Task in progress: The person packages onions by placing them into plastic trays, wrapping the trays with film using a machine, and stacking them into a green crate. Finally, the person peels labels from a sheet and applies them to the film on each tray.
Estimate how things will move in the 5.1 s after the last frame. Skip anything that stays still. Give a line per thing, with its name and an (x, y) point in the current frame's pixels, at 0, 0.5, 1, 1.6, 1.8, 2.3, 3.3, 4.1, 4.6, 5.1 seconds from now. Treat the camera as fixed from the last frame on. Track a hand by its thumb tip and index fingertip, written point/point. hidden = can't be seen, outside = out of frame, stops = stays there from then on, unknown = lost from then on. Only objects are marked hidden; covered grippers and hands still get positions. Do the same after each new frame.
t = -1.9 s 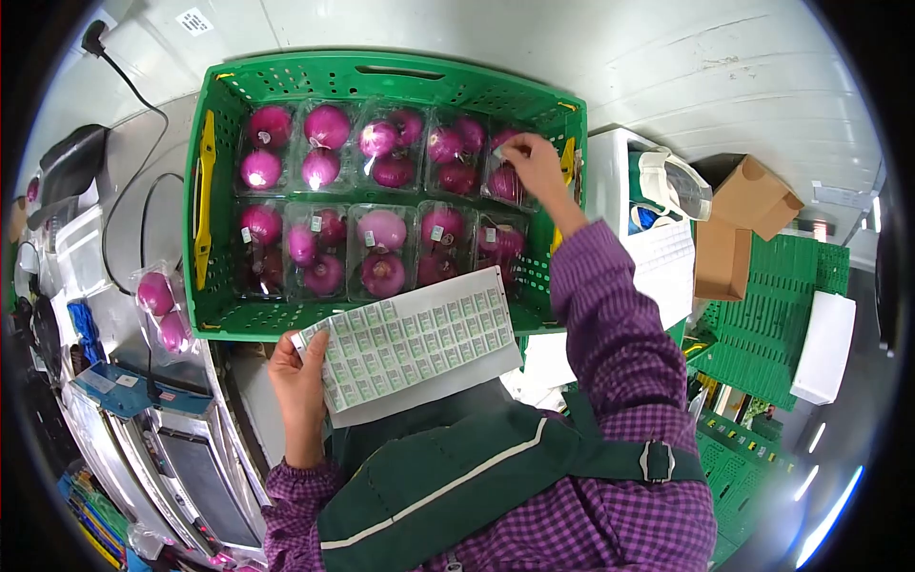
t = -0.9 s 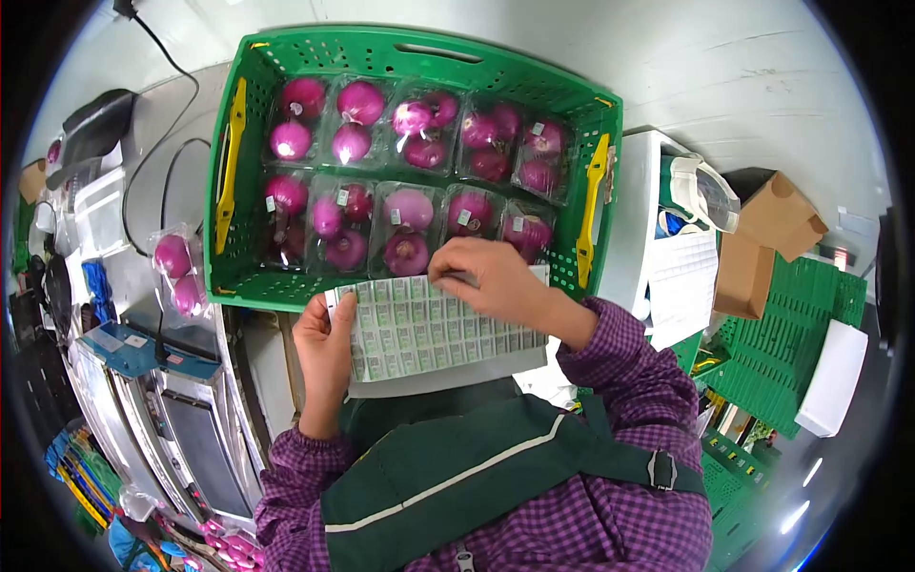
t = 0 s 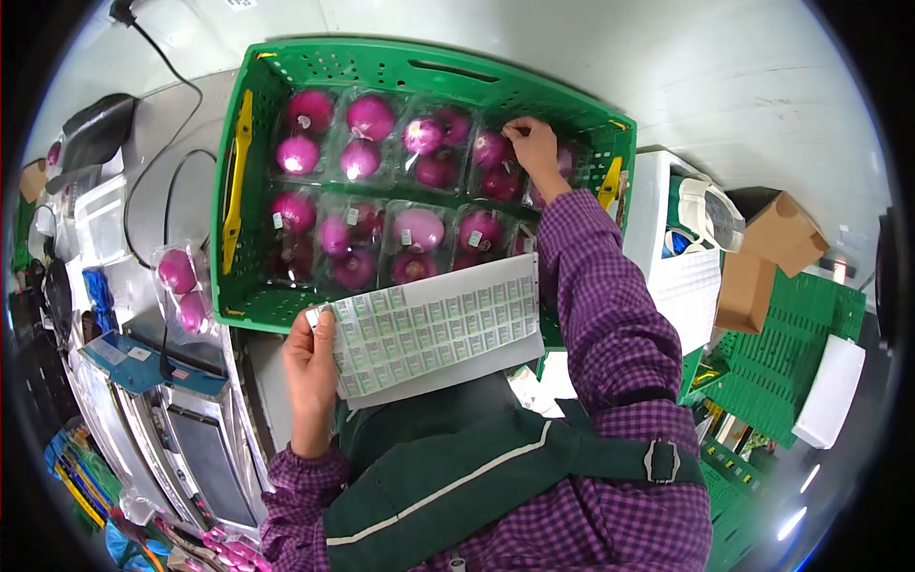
sheet of labels: (436, 329) (432, 333) (410, 302) (380, 327) (386, 337) (340, 342) (344, 357) (311, 345) (717, 263) hidden
small label sticker: hidden (413, 286) (444, 122) (439, 116) (439, 116) (439, 116) (439, 116) hidden hidden hidden
small label sticker: hidden hidden hidden hidden (292, 310) (329, 134) (272, 142) hidden hidden hidden
left hand: (325, 315)/(334, 314) (345, 302)/(352, 305) (315, 300)/(323, 301) (283, 309)/(296, 311) (283, 311)/(296, 320) (243, 337)/(263, 329) (251, 317)/(267, 340) (210, 313)/(225, 331) (334, 349)/(329, 312) (255, 484)/(245, 472)
right hand: (508, 132)/(511, 125) (421, 290)/(412, 278) (452, 118)/(457, 118) (352, 273)/(341, 262) (347, 294)/(340, 285) (345, 123)/(351, 117) (275, 276)/(271, 268) (267, 151)/(269, 146) (682, 312)/(684, 312) (587, 141)/(614, 115)

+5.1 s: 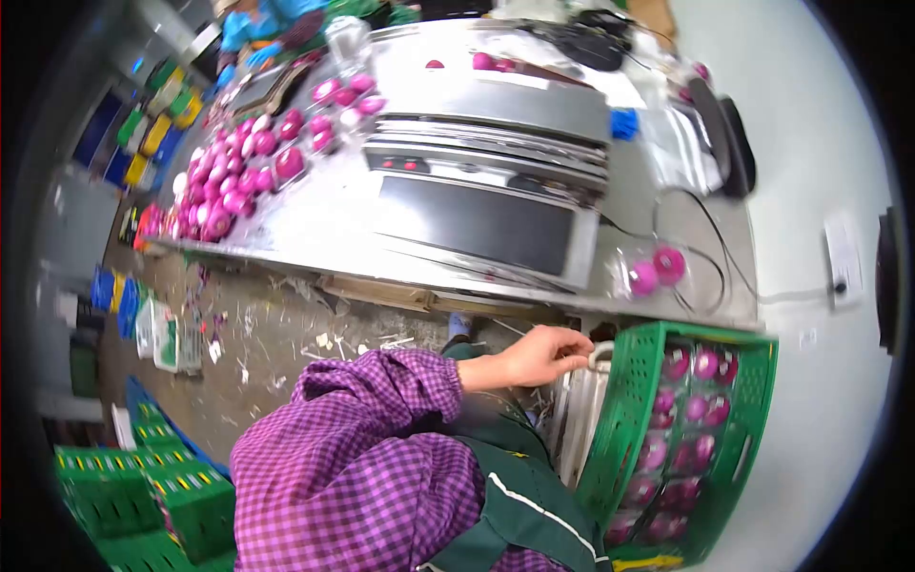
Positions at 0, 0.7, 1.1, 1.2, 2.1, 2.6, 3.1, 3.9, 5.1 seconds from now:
clear tray with a white and a purple onion: hidden (323, 97) (356, 107) (358, 108) (474, 82) (487, 87) (487, 87) (474, 174) (451, 268)
left hand: (567, 344)/(573, 331) (330, 159)/(335, 160) (357, 130)/(353, 135) (357, 129)/(350, 132) (445, 100)/(451, 86) (415, 131)/(412, 128) (369, 46)/(375, 53) (431, 140)/(439, 170) (444, 255)/(449, 266)
right hand: (726, 535)/(732, 542) (345, 115)/(346, 113) (389, 94)/(390, 92) (394, 99)/(397, 96) (526, 101)/(532, 99) (542, 143)/(557, 145) (550, 19)/(535, 17) (514, 157)/(514, 178) (471, 274)/(468, 266)

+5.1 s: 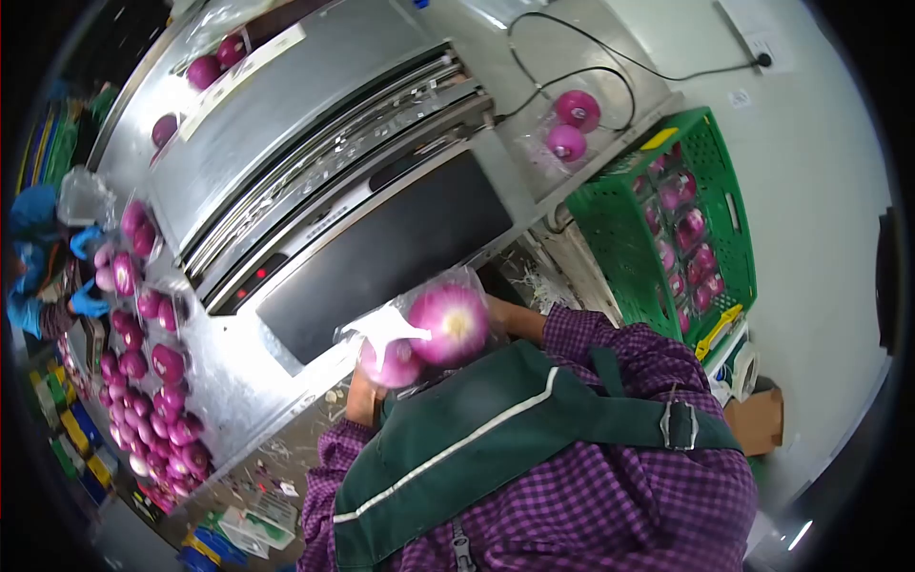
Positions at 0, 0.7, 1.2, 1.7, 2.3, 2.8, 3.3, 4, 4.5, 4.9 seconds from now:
clear tray with a white and a purple onion: (425, 336) (490, 336) (671, 198) (673, 154) hidden hidden hidden hidden hidden hidden
clear tray with a dark red and a violet onion: (139, 227) (139, 227) (139, 227) (139, 227) (139, 227) (147, 224) (120, 214) (253, 119) stops
left hand: (404, 332)/(415, 331) (387, 332)/(428, 312) (608, 195)/(615, 198) (605, 243)/(596, 233) (168, 280)/(170, 268) (154, 240)/(155, 262) (123, 265)/(112, 264) (201, 238)/(195, 224) (226, 270)/(208, 251) (217, 292)/(207, 266)
right hand: (445, 321)/(426, 307) (516, 348)/(478, 309) (682, 222)/(663, 198) (675, 174)/(673, 174) outside (118, 208)/(118, 194) (94, 195)/(112, 174) (371, 85)/(392, 74) (405, 105)/(424, 86) (374, 111)/(366, 110)

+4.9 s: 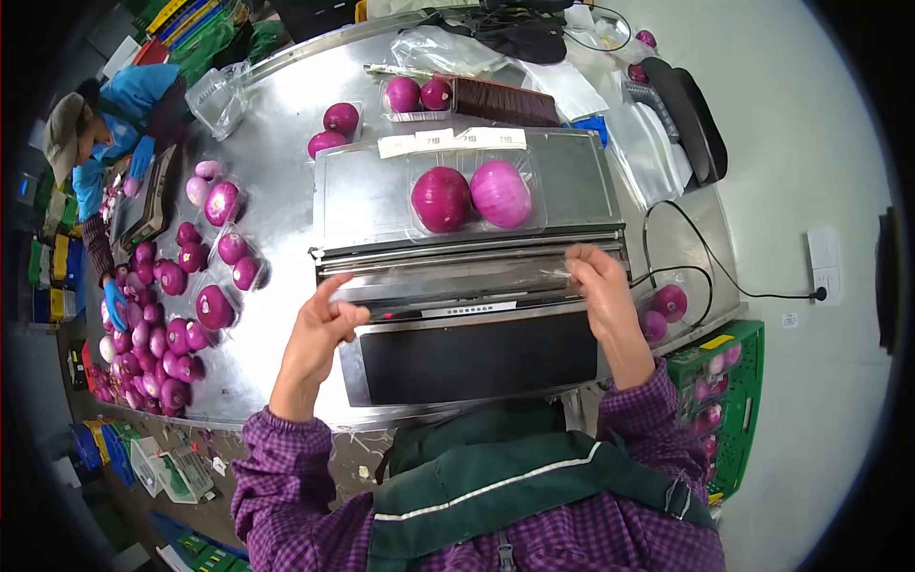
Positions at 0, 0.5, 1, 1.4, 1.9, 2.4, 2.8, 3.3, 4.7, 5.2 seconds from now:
clear tray with a dark red and a violet onion: (470, 196) (470, 196) (484, 273) (489, 358) (493, 398) (493, 442) (520, 471) (685, 408) hidden hidden
clear tray with one large onion: (222, 203) (222, 203) (222, 203) (222, 203) (222, 203) (222, 203) (222, 203) (222, 203) (222, 203) (260, 203)
left hand: (367, 314)/(357, 282) (345, 79)/(365, 75) (415, 235)/(432, 247) (432, 333)/(451, 338) (387, 407)/(402, 422) (470, 429)/(482, 417) (469, 445)/(489, 433) (668, 411)/(666, 396) (218, 279)/(212, 276) (236, 234)/(231, 218)
right hand: (572, 261)/(567, 256) (552, 52)/(524, 46) (552, 231)/(531, 229) (550, 333)/(537, 335) (617, 365)/(605, 381) (514, 444)/(512, 439) (524, 459)/(520, 445) (693, 425)/(678, 401) (270, 186)/(270, 178) (280, 184)/(283, 174)

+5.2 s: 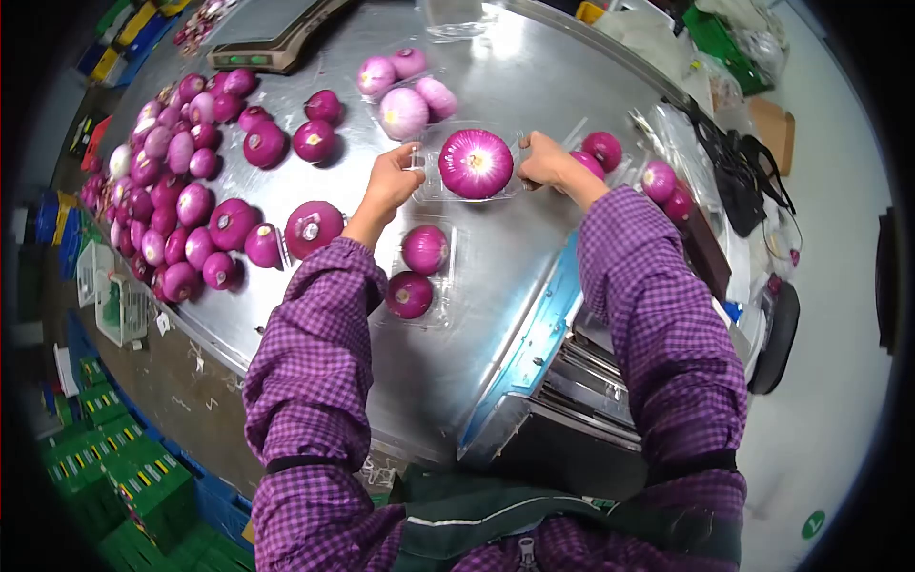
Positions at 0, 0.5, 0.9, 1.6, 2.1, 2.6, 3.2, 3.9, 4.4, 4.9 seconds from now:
clear tray with one large onion: (473, 163) (704, 341) (707, 371) (707, 371) (685, 428) (595, 498) (547, 496) (603, 552) (647, 545) hidden
left hand: (421, 177)/(419, 145) (676, 348)/(681, 298) (629, 399)/(624, 377) (815, 321)/(815, 343) (689, 406)/(668, 389) (589, 478)/(567, 480) (517, 473)/(508, 482) (616, 554)/(613, 529) (642, 558)/(652, 539) (629, 541)/(629, 530)
right hand: (521, 172)/(521, 157) (728, 370)/(735, 338) (704, 436)/(712, 433) (828, 396)/(828, 374) (722, 439)/(708, 415) (634, 505)/(620, 501) (594, 504)/(580, 506) (646, 526)/(632, 530) (645, 564)/(645, 548) (644, 563)/(644, 558)

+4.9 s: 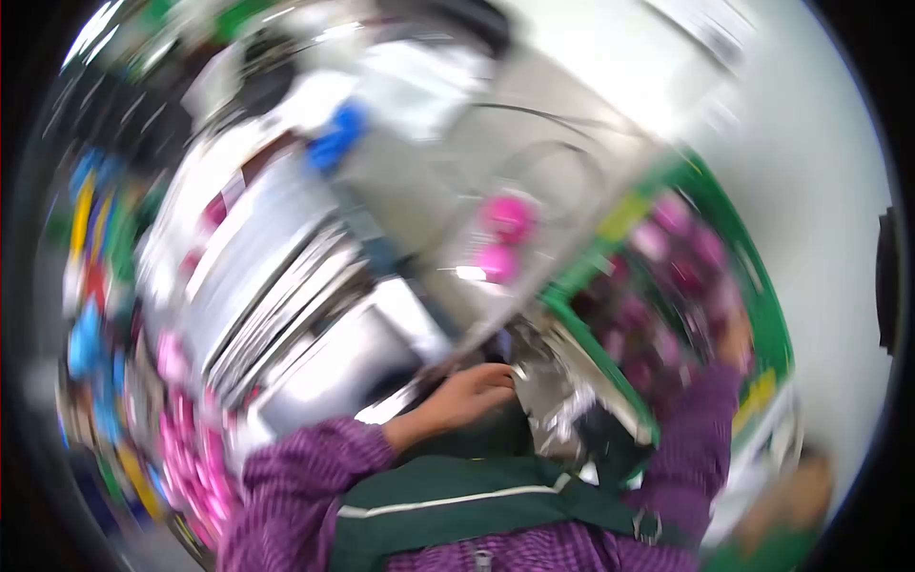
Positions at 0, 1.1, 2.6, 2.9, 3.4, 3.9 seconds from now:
clear tray with two pale pink onions: hidden (173, 359) (216, 287) (216, 287) (216, 287) (224, 300)
left hand: (505, 393)/(511, 372) (186, 376)/(181, 376) (210, 360)/(206, 352) (226, 371)/(217, 359) (103, 359)/(114, 371) (187, 312)/(210, 301)
right hand: (731, 304)/(728, 294) (166, 336)/(165, 330) (281, 273)/(288, 256) (287, 283)/(289, 273) (110, 240)/(112, 244) (219, 262)/(240, 259)

